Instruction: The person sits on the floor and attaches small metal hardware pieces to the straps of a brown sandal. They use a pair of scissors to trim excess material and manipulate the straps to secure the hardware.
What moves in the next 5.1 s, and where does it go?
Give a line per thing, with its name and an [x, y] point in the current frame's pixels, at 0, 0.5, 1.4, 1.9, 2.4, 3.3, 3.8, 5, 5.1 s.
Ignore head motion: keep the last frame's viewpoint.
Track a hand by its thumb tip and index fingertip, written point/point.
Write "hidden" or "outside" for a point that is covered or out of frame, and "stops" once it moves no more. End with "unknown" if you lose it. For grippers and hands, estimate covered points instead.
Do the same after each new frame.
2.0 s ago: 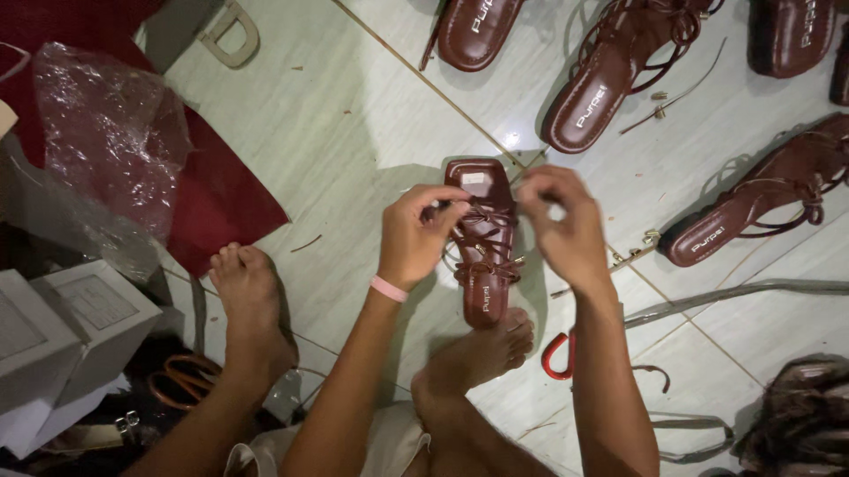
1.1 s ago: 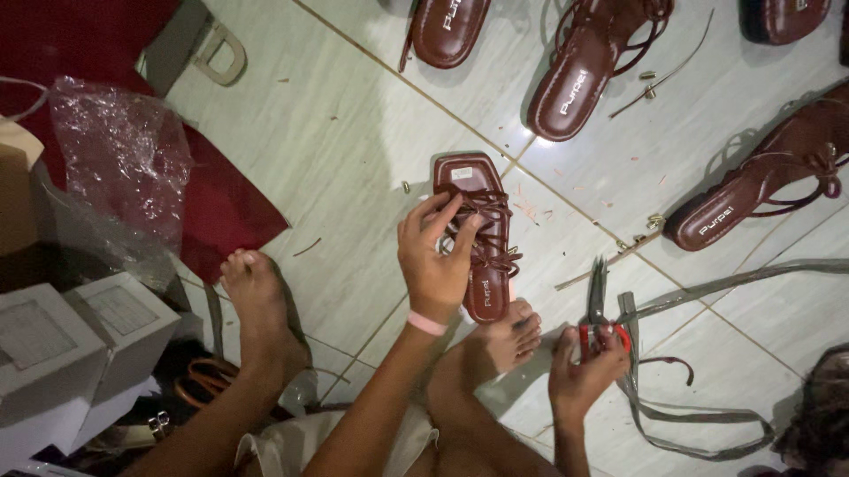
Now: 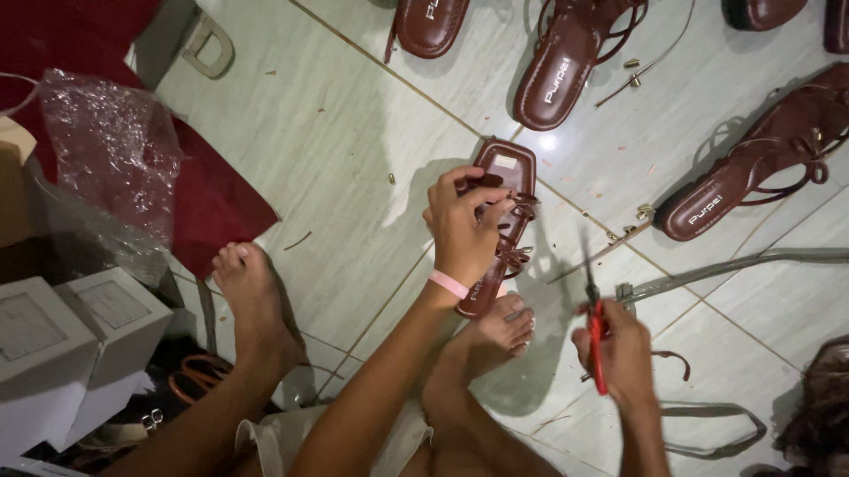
red-handled scissors: [594, 307] [584, 246] [595, 243] [611, 247] [603, 270] [545, 294] [541, 294] [580, 301] [586, 315]
left hand: [510, 205]/[508, 195] [511, 204]/[505, 198] [512, 206]/[506, 205] [515, 202]/[503, 201] [513, 203]/[502, 193] [512, 216]/[522, 202] [512, 220]/[519, 205] [502, 208]/[498, 173] [496, 209]/[499, 185]
right hand: [572, 330]/[589, 312] [556, 284]/[619, 261] [605, 257]/[634, 255] [612, 254]/[621, 259] [594, 285]/[591, 310] [543, 307]/[536, 330] [540, 305]/[531, 310] [556, 310]/[573, 329] [562, 320]/[584, 337]

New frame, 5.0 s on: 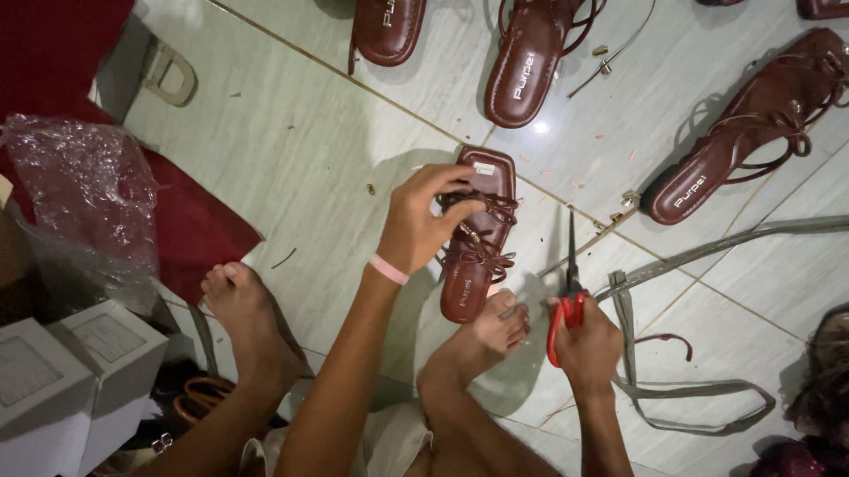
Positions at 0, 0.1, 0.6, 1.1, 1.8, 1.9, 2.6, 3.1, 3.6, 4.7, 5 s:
brown strappy sandal: [478, 235] [478, 235] [475, 232] [475, 232] [470, 234] [472, 235] [487, 251] [487, 251] [487, 251] [454, 232] [451, 230]
red-handled scissors: [572, 290] [580, 304] [568, 309] stops
small metal cord end cap: [370, 189] [370, 189] hidden hidden [483, 191] [486, 198] hidden hidden [467, 173] [479, 196] [478, 195]
left hand: [479, 205]/[472, 171] [474, 206]/[474, 183] [367, 171]/[360, 160] [371, 188]/[367, 181] [473, 193]/[475, 181] [475, 202]/[477, 191] [536, 172]/[548, 166] [472, 170]/[472, 156] [460, 178]/[463, 163] [471, 197]/[471, 190] [470, 198]/[468, 190]
right hand: [550, 301]/[570, 318] [559, 310]/[582, 326] [555, 203]/[568, 196] [525, 160]/[534, 156] [491, 196]/[495, 190] [492, 199]/[497, 193] [582, 193]/[598, 187] [599, 165]/[611, 167] [539, 182]/[541, 178] [482, 203]/[491, 199] [481, 211]/[490, 197]

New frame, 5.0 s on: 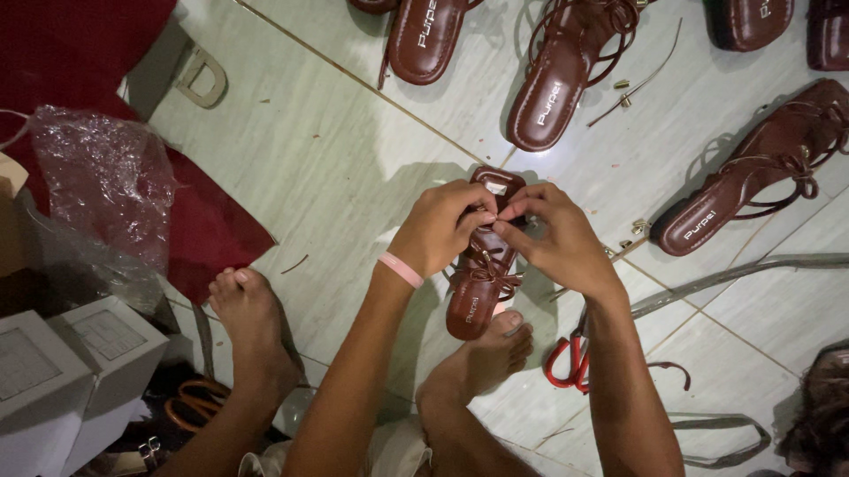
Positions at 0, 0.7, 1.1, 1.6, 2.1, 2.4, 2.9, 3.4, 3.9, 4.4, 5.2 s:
left hand: [488, 218]/[487, 210] [483, 216]/[485, 212] [480, 217]/[481, 212] [484, 221]/[486, 214] [477, 217]/[481, 210] [476, 215]/[478, 210] [477, 220]/[478, 216] [486, 223]/[481, 220] [483, 227]/[482, 220] [483, 223]/[482, 218] [481, 227]/[480, 227]

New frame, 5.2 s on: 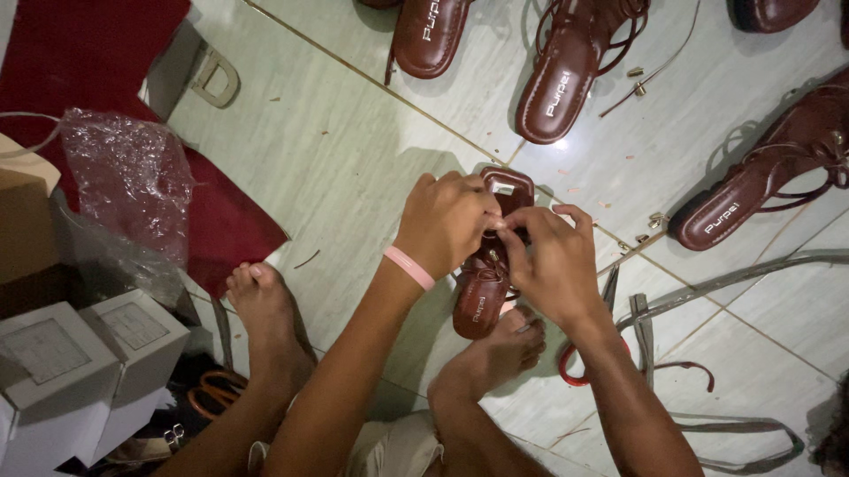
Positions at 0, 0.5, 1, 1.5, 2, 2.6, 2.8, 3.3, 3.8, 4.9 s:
left hand: [491, 223]/[490, 223] [499, 219]/[499, 208] [498, 222]/[494, 215] [494, 225]/[498, 219] [493, 223]/[495, 215] [495, 224]/[494, 215] [492, 222]/[493, 216] [490, 224]/[492, 223] [488, 227]/[491, 224] [487, 221]/[489, 216]

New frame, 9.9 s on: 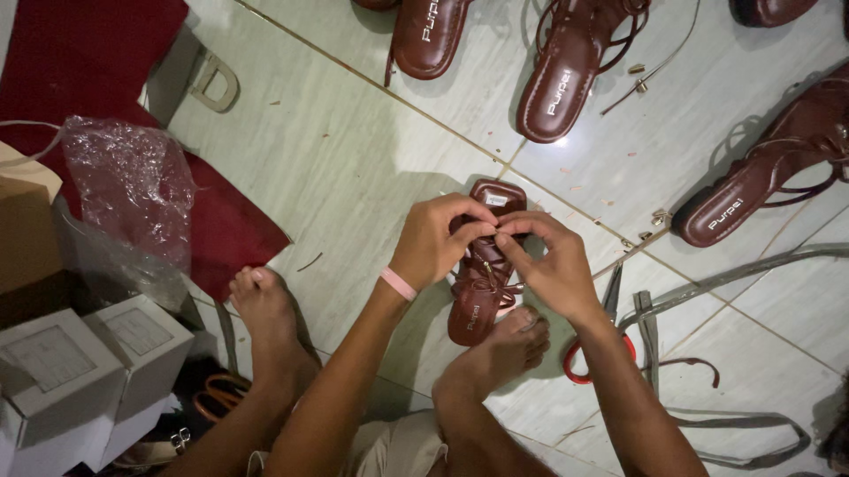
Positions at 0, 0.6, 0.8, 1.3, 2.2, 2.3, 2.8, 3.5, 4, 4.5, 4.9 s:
right hand: [500, 240]/[503, 231] [495, 243]/[495, 237] [493, 240]/[496, 234] [495, 241]/[500, 236] [493, 243]/[499, 230] [491, 246]/[497, 231] [488, 245]/[493, 236] [490, 244]/[496, 239] [490, 240]/[499, 235] [486, 251]/[494, 231] [492, 246]/[496, 235]

